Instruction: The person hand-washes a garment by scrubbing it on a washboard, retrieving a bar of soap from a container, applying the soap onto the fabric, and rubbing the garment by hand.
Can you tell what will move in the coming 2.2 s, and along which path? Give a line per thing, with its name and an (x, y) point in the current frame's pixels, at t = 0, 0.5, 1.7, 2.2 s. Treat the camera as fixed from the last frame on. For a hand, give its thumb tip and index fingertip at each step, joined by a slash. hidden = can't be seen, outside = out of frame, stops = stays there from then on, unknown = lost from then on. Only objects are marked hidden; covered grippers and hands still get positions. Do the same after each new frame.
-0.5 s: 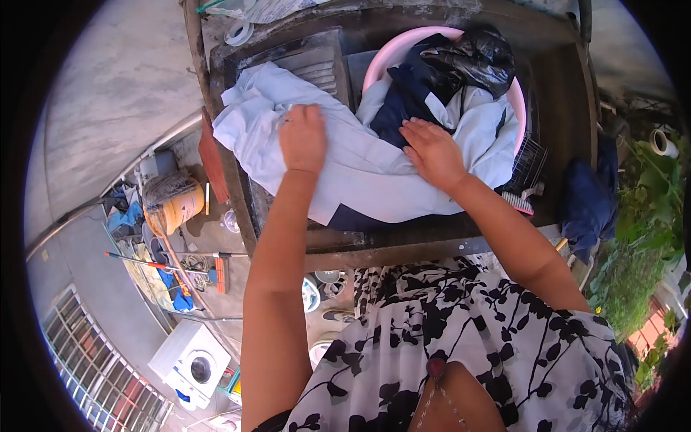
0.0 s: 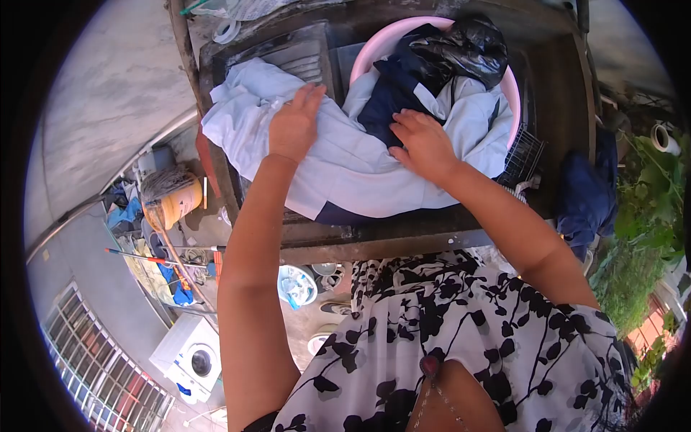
left hand: (308, 114)/(321, 93) (320, 141)/(325, 131) (282, 163)/(282, 152) (287, 178)/(288, 166)
right hand: (397, 144)/(392, 124) (389, 116)/(373, 102) (391, 116)/(387, 109) (432, 195)/(432, 173)

